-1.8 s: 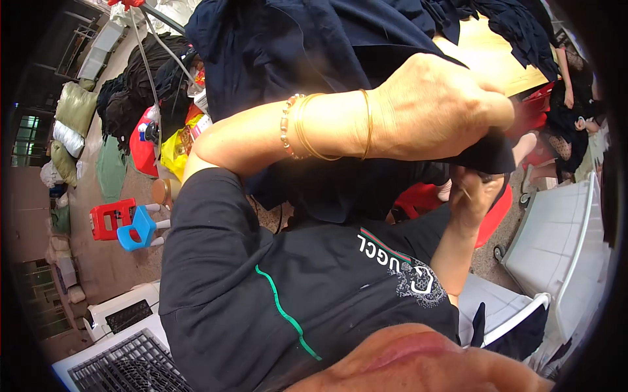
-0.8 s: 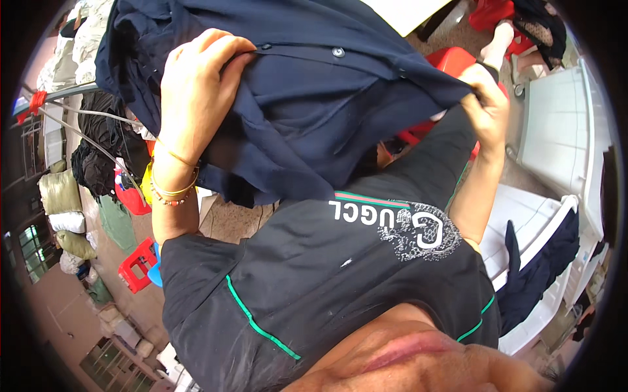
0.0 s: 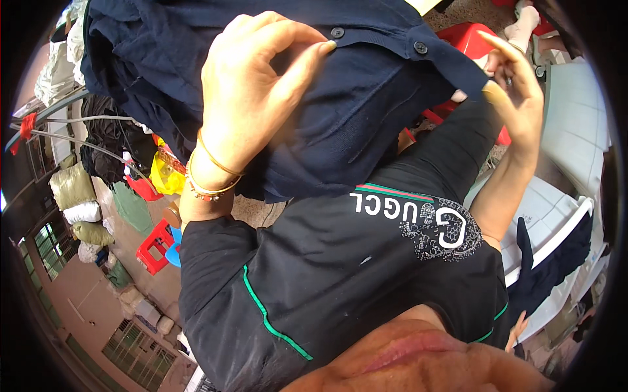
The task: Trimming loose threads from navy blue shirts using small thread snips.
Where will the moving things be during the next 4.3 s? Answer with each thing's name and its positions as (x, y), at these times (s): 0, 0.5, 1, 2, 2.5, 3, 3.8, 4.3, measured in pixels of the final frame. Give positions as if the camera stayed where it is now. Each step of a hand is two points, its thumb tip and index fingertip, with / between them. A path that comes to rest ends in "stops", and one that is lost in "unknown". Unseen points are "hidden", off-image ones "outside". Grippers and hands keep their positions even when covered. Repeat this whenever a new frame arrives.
small metal thread snips: (498, 71) (407, 25) (372, 28) (360, 31) (499, 50) (510, 31) (443, 27) (450, 35)
navy blue buttoned shirt: (329, 103) (336, 114) (333, 118) (342, 115) (351, 131) (354, 93) (346, 97) (341, 104)
left hand: (315, 49)/(313, 40) (341, 60)/(321, 46) (335, 60)/(322, 53) (334, 55)/(326, 48) (376, 55)/(396, 3) outside/(409, 2) outside/(410, 5) (407, 18)/(424, 25)
right hand: (482, 79)/(480, 39) (404, 38)/outside (375, 41)/(361, 8) (361, 41)/(359, 18) (488, 64)/(488, 27) (489, 28)/(493, 10) (434, 40)/(431, 2) (422, 42)/(426, 16)

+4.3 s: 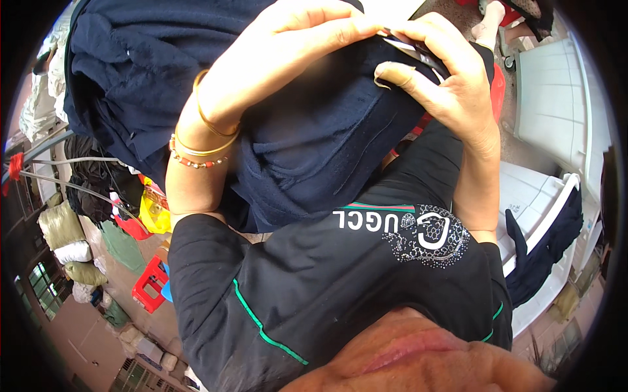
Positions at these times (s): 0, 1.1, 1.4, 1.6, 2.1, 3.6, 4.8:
small metal thread snips: (412, 49) (338, 15) (340, 19) (336, 18) (340, 37) (253, 15) hidden
navy blue buttoned shirt: (314, 132) (293, 127) (296, 129) (295, 132) (300, 126) (260, 127) hidden
left hand: (368, 43)/(386, 45) (273, 28)/(301, 20) (268, 28)/(297, 21) (267, 32)/(297, 21) (279, 39)/(287, 32) (213, 26)/outside unknown
right hand: (386, 60)/(388, 34) (338, 34)/outside (337, 39)/(317, 4) (336, 37)/(317, 5) (325, 50)/(328, 28) (262, 26)/(242, 7) (449, 36)/(449, 20)

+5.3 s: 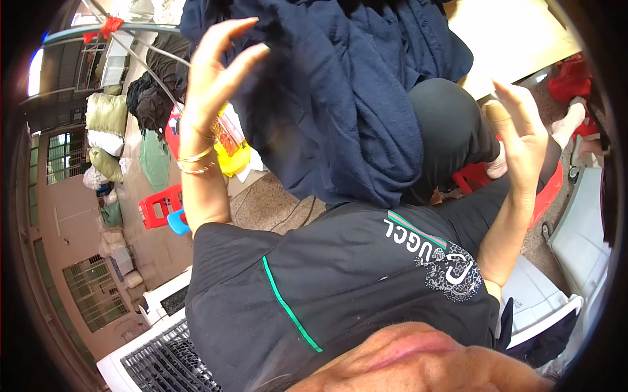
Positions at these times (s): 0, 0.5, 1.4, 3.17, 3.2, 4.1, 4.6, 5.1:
small metal thread snips: hidden (477, 168) (581, 225) (500, 100) (503, 106) (462, 110) (459, 106) (455, 102)
navy blue buttoned shirt: (329, 108) (291, 67) (393, 98) (417, 104) (427, 107) (429, 88) (409, 111) (379, 141)
left hand: (264, 52)/(255, 24) (394, 146)/(423, 136) (520, 235)/(524, 224) (358, 72)/(360, 67) (348, 83)/(354, 76) (462, 53)/(467, 51) (351, 46)/(355, 42) (386, 100)/(395, 72)
right hand: (490, 107)/(494, 81) (429, 192)/(460, 78) (561, 188)/(558, 151) (482, 112)/(497, 84) (479, 110)/(494, 82) (421, 116)/(456, 73) (470, 151)/(495, 108) (455, 114)/(448, 77)

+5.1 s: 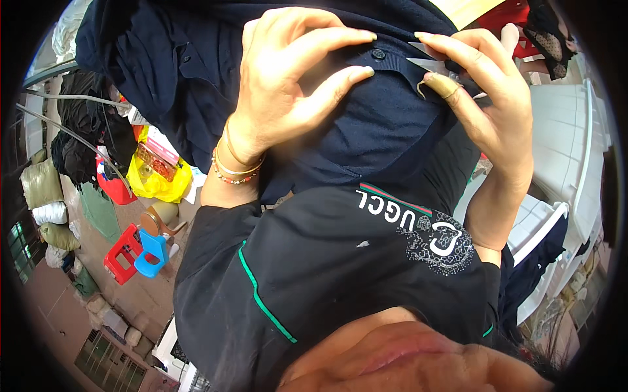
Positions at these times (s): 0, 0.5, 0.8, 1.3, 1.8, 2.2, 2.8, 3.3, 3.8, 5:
small metal thread snips: (439, 66) (420, 63) (416, 61) (412, 63) (489, 44) (487, 107) (500, 49) (461, 52) (451, 46) (404, 32)
navy blue buttoned shirt: (353, 122) (362, 129) (361, 126) (348, 134) (351, 143) (386, 135) (383, 94) (379, 88) (373, 100) (348, 111)
left hand: (352, 73)/(362, 39) (354, 71)/(365, 55) (349, 63)/(354, 53) (387, 65)/(379, 61) (375, 34)/(392, 25) (402, 106)/(438, 61) (419, 17)/(422, 15) (407, 13)/(419, 18) (418, 20)/(428, 10) (353, 18)/(386, 5)
right hand: (437, 78)/(430, 39) (423, 79)/(405, 40) (419, 78)/(399, 39) (422, 72)/(402, 44) (476, 53)/(482, 24) (462, 115)/(479, 77) (475, 36)/(475, 27) (446, 61)/(455, 25) (450, 60)/(453, 32) (401, 53)/(386, 6)

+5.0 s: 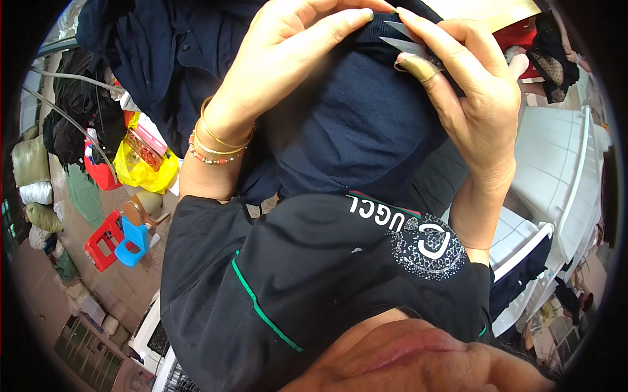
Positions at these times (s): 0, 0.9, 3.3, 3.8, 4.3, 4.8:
small metal thread snips: (414, 45) (430, 30) (471, 98) (453, 95) (455, 103) (447, 106)
navy blue buttoned shirt: (348, 118) (352, 118) outside outside hidden hidden
navy blue buttoned shirt: hidden hidden (371, 35) (371, 35) (371, 35) (260, 3)
left hand: (367, 25)/(402, 16) (315, 44)/(318, 8) unknown
right hand: (407, 65)/(400, 17) (428, 45)/(420, 4) (462, 97)/(471, 84) (440, 87)/(447, 73) (445, 98)/(452, 84) (437, 101)/(444, 88)

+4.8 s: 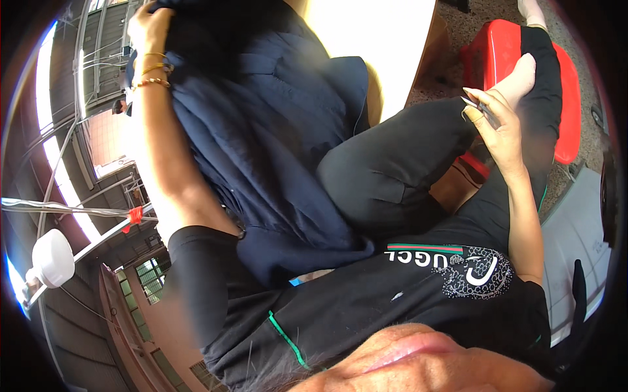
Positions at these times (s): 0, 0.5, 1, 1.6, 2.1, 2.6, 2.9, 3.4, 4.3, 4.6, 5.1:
small metal thread snips: (481, 110) (482, 106) (466, 108) (442, 223) (494, 151) (439, 173) (427, 179) (415, 184) (446, 143) (434, 126) (438, 119)
navy blue buttoned shirt: (260, 167) (296, 176) (302, 199) (372, 164) (413, 166) (407, 186) (410, 186) (411, 186) (370, 183) (375, 174) (386, 177)
left hand: (166, 9)/(154, 3) outside (238, 143)/(237, 111) (317, 186)/(307, 179) (366, 177)/(372, 176) (370, 178)/(369, 174) (371, 177)/(369, 174) (370, 178)/(367, 174) (383, 98)/(383, 105) (383, 99)/(390, 102) (362, 123)/(380, 115)
right hand: (467, 111)/(467, 90) (473, 111)/(472, 92) (458, 116)/(454, 91) (427, 202)/(399, 198) (476, 160)/(468, 140) (434, 179)/(413, 153) (427, 185)/(408, 158) (419, 194)/(399, 168) (445, 149)/(425, 117) (426, 135)/(405, 101) (412, 141)/(409, 106)

